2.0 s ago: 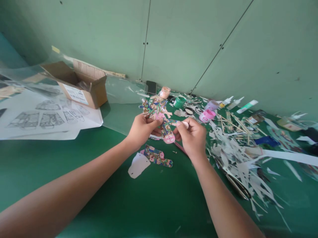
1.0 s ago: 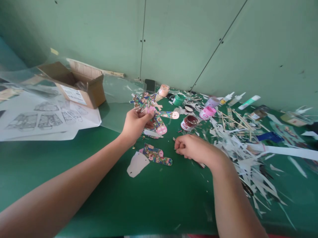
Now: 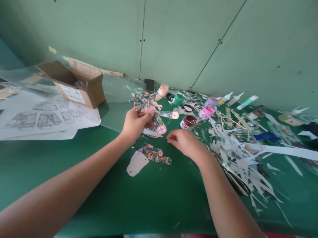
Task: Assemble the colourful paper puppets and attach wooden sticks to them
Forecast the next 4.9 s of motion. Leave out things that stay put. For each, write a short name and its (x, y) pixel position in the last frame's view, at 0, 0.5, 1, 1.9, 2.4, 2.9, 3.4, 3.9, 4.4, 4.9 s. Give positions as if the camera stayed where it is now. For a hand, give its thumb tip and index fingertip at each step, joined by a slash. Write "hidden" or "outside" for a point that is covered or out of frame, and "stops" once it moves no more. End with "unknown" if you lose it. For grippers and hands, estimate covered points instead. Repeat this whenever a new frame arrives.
colourful paper puppet with jointed limbs: (151, 108) (150, 110) (148, 107) (149, 110) (149, 109) (149, 111) (157, 116) (158, 117) (159, 119) (157, 115)
left hand: (157, 112)/(150, 117) (157, 112)/(151, 118) (154, 110)/(147, 115) (154, 112)/(149, 118) (154, 113)/(149, 117) (154, 115)/(148, 116) (161, 123)/(156, 124) (162, 124)/(156, 127) (162, 124)/(157, 128) (164, 121)/(157, 124)
right hand: (170, 141)/(167, 141) (171, 142)/(168, 144) (169, 135)/(165, 134) (170, 142)/(167, 143) (169, 140)/(163, 139) (160, 136)/(158, 137) (163, 124)/(163, 125) (165, 125)/(163, 125) (168, 124)/(166, 127) (168, 124)/(167, 127)

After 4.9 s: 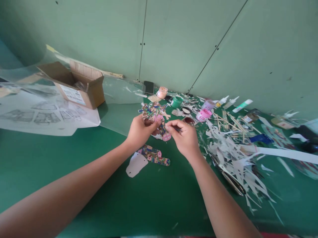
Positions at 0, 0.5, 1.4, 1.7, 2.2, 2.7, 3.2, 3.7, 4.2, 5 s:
left hand: (164, 123)/(157, 125) (164, 124)/(160, 127) (160, 114)/(157, 119) (159, 114)/(156, 118) (164, 115)/(160, 117) (165, 119)/(165, 118) (166, 119)/(160, 121) (168, 124)/(163, 123) (164, 117)/(159, 125) (166, 121)/(161, 124)
right hand: (168, 126)/(166, 128) (166, 127)/(164, 125) (168, 126)/(167, 129) (168, 126)/(166, 130) (169, 124)/(167, 127) (170, 123)/(170, 125) (172, 122)/(171, 125) (171, 123)/(170, 119) (165, 126)/(167, 128) (163, 128)/(165, 120)

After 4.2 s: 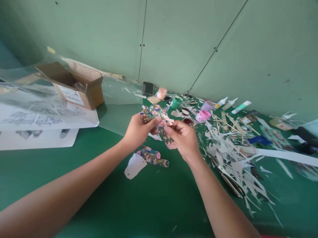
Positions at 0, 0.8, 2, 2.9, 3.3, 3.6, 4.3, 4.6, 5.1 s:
colourful paper puppet with jointed limbs: (158, 119) (155, 118) (156, 120) (156, 120) (156, 121) (156, 120) (157, 119) (157, 117) (155, 138)
left hand: (163, 118)/(158, 126) (166, 122)/(160, 125) (166, 127)/(158, 130) (164, 125)/(158, 128) (166, 126)/(161, 128) (168, 126)/(162, 133) (164, 123)/(160, 128) (167, 123)/(158, 130) (166, 134)/(167, 134)
right hand: (164, 127)/(166, 129) (163, 129)/(164, 121) (164, 128)/(163, 126) (163, 128)/(164, 128) (162, 130)/(163, 130) (163, 125)/(163, 127) (160, 129)/(161, 127) (162, 128)/(163, 126) (173, 132)/(169, 128)

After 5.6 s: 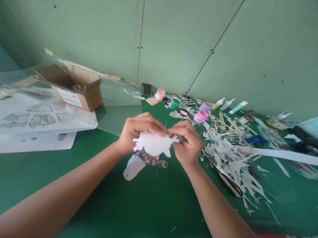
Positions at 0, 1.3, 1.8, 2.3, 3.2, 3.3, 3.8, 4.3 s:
colourful paper puppet with jointed limbs: (155, 143) (160, 121) (159, 121) (154, 118) (147, 113) (144, 111) (133, 102) (134, 103)
patterned paper limb strip with white back: (149, 137) (149, 137) (149, 137) (149, 137) (149, 137) (149, 137) (149, 138) (146, 145)
left hand: (166, 138)/(167, 139) (167, 125)/(160, 131) (167, 126)/(160, 131) (162, 121)/(151, 125) (149, 111)/(145, 114) (146, 109)/(143, 112) (136, 101)/(134, 103) (135, 102)/(134, 105)
right hand: (172, 133)/(167, 134) (157, 133)/(162, 136) (157, 133)/(161, 134) (153, 137)/(156, 131) (169, 125)/(169, 135) (167, 127)/(166, 137) (154, 141)/(152, 137) (151, 139)/(153, 141)

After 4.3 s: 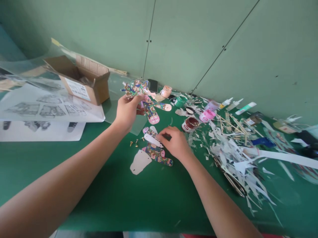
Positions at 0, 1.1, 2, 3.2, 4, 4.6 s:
colourful paper puppet with jointed limbs: (143, 97) (152, 116) (152, 115) (151, 108) (155, 105) (151, 102)
patterned paper limb strip with white back: (153, 140) hidden hidden (159, 133) (161, 133) (163, 121)
left hand: (144, 96)/(143, 99) (156, 115)/(153, 116) (153, 113)/(151, 116) (150, 104)/(144, 103) (153, 105)/(145, 107) (149, 108)/(139, 99)
right hand: (157, 135)/(159, 137) (166, 138)/(158, 137) (165, 136)/(157, 136) (166, 136)/(164, 137) (169, 137)/(169, 138) (172, 125)/(167, 124)

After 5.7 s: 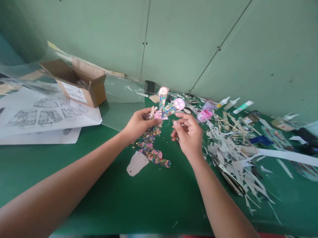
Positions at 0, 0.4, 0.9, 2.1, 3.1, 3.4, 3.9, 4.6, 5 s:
colourful paper puppet with jointed limbs: (158, 115) (161, 119) (161, 122) (160, 122) (150, 109) (147, 108) (150, 109) (154, 116) (160, 121)
patterned paper limb strip with white back: (176, 121) (170, 122) (170, 123) (169, 125) (165, 113) (162, 109) (165, 112) (165, 120) (168, 125)
left hand: (163, 120)/(158, 117) (165, 124)/(159, 125) (166, 126)/(159, 129) (165, 124)/(155, 128) (152, 110)/(146, 116) (148, 107)/(145, 113) (151, 110)/(146, 116) (155, 116)/(145, 121) (162, 122)/(154, 128)
right hand: (175, 120)/(175, 119) (171, 124)/(171, 120) (169, 127)/(174, 123) (171, 126)/(175, 124) (180, 126)/(177, 126) (185, 131)/(181, 130) (179, 133)/(177, 133) (171, 124)/(172, 124) (165, 126)/(164, 127)

